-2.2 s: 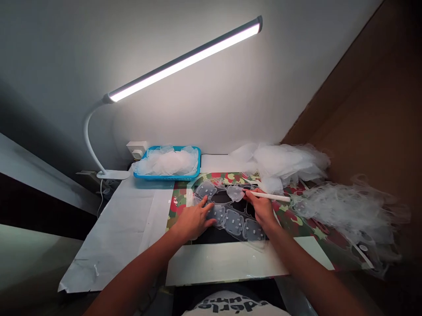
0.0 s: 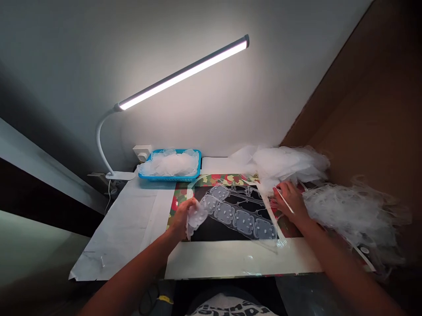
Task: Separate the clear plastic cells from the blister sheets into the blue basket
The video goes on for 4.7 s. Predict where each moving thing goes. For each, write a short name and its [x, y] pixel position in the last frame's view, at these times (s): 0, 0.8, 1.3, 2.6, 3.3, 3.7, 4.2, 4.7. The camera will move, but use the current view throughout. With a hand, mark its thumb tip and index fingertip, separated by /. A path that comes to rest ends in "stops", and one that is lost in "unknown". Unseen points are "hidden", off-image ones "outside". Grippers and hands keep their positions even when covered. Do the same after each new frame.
white stick tool: [285, 201] [228, 193] [225, 198] [239, 183] [258, 186] [271, 198] [297, 201] [285, 190]
clear plastic cell: [196, 217] hidden hidden [198, 212] [180, 198] [158, 160] hidden hidden
clear plastic cell: [219, 192] [211, 192] [211, 189] [217, 204] [199, 188] [170, 147] hidden hidden
left hand: [200, 199]/[197, 206] [203, 210]/[211, 200] [203, 211]/[212, 200] [214, 197]/[215, 198] [197, 180]/[194, 183] [172, 138]/[169, 142] [182, 152]/[186, 151] [210, 184]/[217, 183]
right hand: [273, 188]/[275, 191] [216, 192]/[218, 195] [216, 197]/[217, 201] [223, 191]/[226, 192] [239, 182]/[241, 186] [250, 190]/[251, 195] [271, 192]/[271, 196] [263, 186]/[266, 191]

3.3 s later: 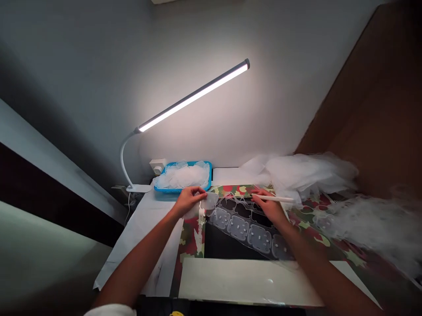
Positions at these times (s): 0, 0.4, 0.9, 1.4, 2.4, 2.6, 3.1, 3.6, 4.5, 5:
white stick tool: [273, 198] [289, 212] [320, 217] [304, 203] [292, 256] [296, 259] [353, 256] [314, 223] [309, 219] [272, 238]
partly stripped clear blister sheet: [245, 225] [247, 228] [250, 225] [246, 216] [241, 213] [240, 212] [238, 213] [237, 209] [242, 214] [240, 212]
clear plastic cell: [192, 212] [172, 173] hidden hidden hidden hidden hidden hidden hidden hidden
clear plastic cell: [210, 201] [182, 161] hidden hidden hidden hidden hidden hidden hidden hidden
clear plastic cell: [282, 248] [282, 248] [282, 248] [282, 248] [272, 230] [271, 228] [295, 223] [278, 234] hidden hidden
left hand: [208, 193]/[206, 196] [184, 152]/[181, 155] [193, 165]/[197, 164] [222, 196]/[229, 195] [254, 259]/[268, 246] [252, 258]/[268, 246] [255, 256]/[265, 244] [268, 228]/[268, 228] [244, 239]/[251, 232] [241, 242]/[250, 233]
right hand: [251, 195]/[254, 199] [264, 202]/[266, 209] [288, 206]/[288, 210] [278, 199]/[282, 204] [271, 245]/[272, 250] [271, 246]/[273, 253] [311, 230]/[311, 239] [285, 221]/[291, 229] [280, 216]/[284, 222] [255, 233]/[256, 236]

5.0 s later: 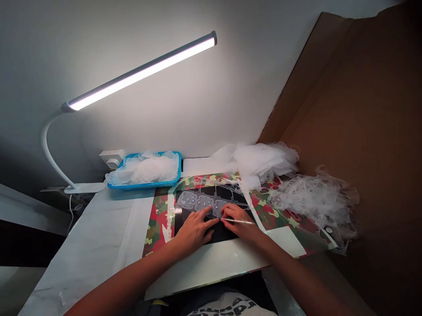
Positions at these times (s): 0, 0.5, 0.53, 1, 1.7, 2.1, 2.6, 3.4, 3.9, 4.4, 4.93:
white stick tool: [237, 221] [236, 228] [238, 225] [237, 226] [270, 219] [255, 197] [245, 190] [256, 200] [250, 217] [236, 210] [233, 213]
partly stripped clear blister sheet: [210, 201] [209, 200] [209, 200] [209, 200] [207, 200] [208, 198] [212, 199] [220, 201] [218, 201] [215, 198] [214, 197]
clear plastic cell: [221, 208] [220, 207] [221, 207] [223, 206] [234, 204] [227, 214] [234, 219] [205, 219] [201, 221] hidden hidden
clear plastic cell: [204, 204] [204, 204] [204, 204] [204, 204] [204, 204] [204, 204] [204, 204] [204, 204] [204, 204] [219, 203] [218, 201]
left hand: [211, 230]/[219, 220] [208, 233]/[220, 220] [208, 233]/[220, 221] [206, 233]/[219, 221] [213, 209]/[216, 214] [223, 206]/[222, 206] [225, 224]/[225, 229] [203, 205]/[202, 202] [205, 202]/[205, 200] [210, 223]/[216, 212] [209, 223]/[215, 213]
right hand: [224, 219]/[224, 222] [225, 215]/[222, 217] [226, 214]/[223, 216] [224, 220]/[223, 223] [245, 208]/[246, 214] [235, 201]/[238, 204] [230, 195]/[235, 198] [239, 199]/[240, 202] [233, 221]/[234, 223] [222, 211]/[225, 214] [221, 212]/[223, 215]

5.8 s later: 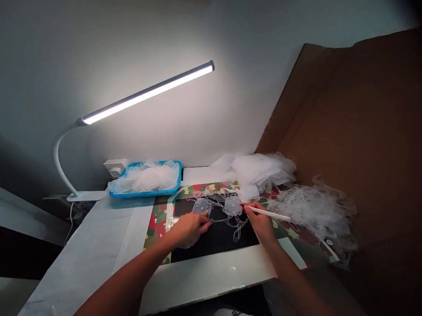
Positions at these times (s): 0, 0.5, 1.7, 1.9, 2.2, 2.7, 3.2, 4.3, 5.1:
white stick tool: [268, 213] [250, 201] [215, 213] [215, 214] [213, 216] [207, 224] [262, 208] [263, 198] [271, 203]
partly stripped clear blister sheet: [218, 211] [226, 211] [219, 208] [218, 208] [217, 208] [219, 209] [221, 212] [228, 211] [239, 218]
clear plastic cell: hidden hidden hidden hidden hidden hidden hidden [178, 236] [154, 172]
clear plastic cell: hidden hidden hidden hidden hidden hidden hidden [181, 235] [154, 172]
clear plastic cell: [232, 206] [222, 220] hidden hidden hidden hidden [180, 243] [182, 233] [155, 171]
clear plastic cell: [202, 207] hidden [198, 208] [193, 209] [189, 207] [190, 206] [218, 202] [189, 227] [155, 166]
left hand: [211, 221]/[213, 221] [218, 214]/[218, 214] [189, 227]/[199, 218] [190, 228]/[198, 218] [191, 227]/[199, 219] [191, 230]/[198, 218] [193, 222]/[198, 219] [189, 217]/[184, 224] [155, 161]/[149, 164]
right hand: [246, 204]/[248, 210] [231, 207]/[234, 210] [203, 214]/[205, 218] [203, 215]/[205, 218] [201, 216]/[203, 220] [201, 217]/[200, 221] [241, 197]/[243, 203] [240, 193]/[244, 198] [248, 203]/[252, 209]

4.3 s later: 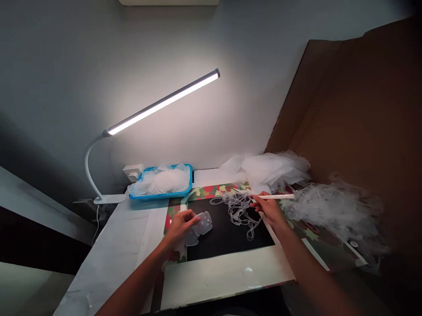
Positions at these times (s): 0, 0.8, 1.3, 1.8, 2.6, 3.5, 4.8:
white stick tool: [274, 197] [282, 201] [273, 185] [266, 174] [260, 184] [260, 183] [267, 172]
partly stripped clear blister sheet: [239, 211] [250, 217] hidden hidden hidden hidden hidden
clear plastic cell: [191, 235] [166, 175] hidden hidden hidden hidden hidden
clear plastic cell: [194, 233] [166, 175] hidden hidden hidden hidden hidden
clear plastic cell: [196, 230] [167, 174] hidden hidden hidden hidden hidden
clear plastic cell: [203, 223] [168, 171] hidden hidden [219, 201] [224, 203] [225, 203]
left hand: [201, 216]/[197, 224] [167, 164]/[161, 167] [172, 167]/[173, 171] [204, 171]/[204, 170] [202, 185]/[222, 184] [226, 206]/[228, 187] [213, 189]/[225, 186]
right hand: [250, 192]/[254, 197] [258, 202]/[263, 207] unknown

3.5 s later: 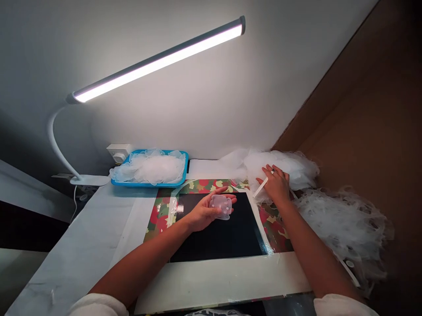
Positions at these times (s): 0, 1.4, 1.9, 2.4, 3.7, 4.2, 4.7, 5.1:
white stick tool: [262, 185] [273, 175] [352, 146] [339, 172] outside [285, 290] [287, 290] [273, 273]
full clear blister sheet: [278, 168] [277, 169] [317, 136] [249, 202] [275, 208] [237, 212] [219, 214] [218, 214]
clear plastic cell: [221, 206] [221, 207] [220, 208] [161, 155] hidden hidden hidden hidden
left hand: [222, 212]/[227, 189] [209, 188]/[224, 186] [204, 186]/[223, 187] [164, 154]/[163, 150] [243, 181]/[237, 176] [247, 129]/[245, 134] [194, 197]/[201, 194] [175, 230]/[182, 227]
right hand: [260, 176]/[262, 168] [273, 163]/[271, 166] [344, 118]/[328, 121] [289, 146]/[273, 150] [389, 208]/[357, 208] [260, 239]/[255, 232] [280, 260]/[279, 255] [262, 251]/[260, 246]

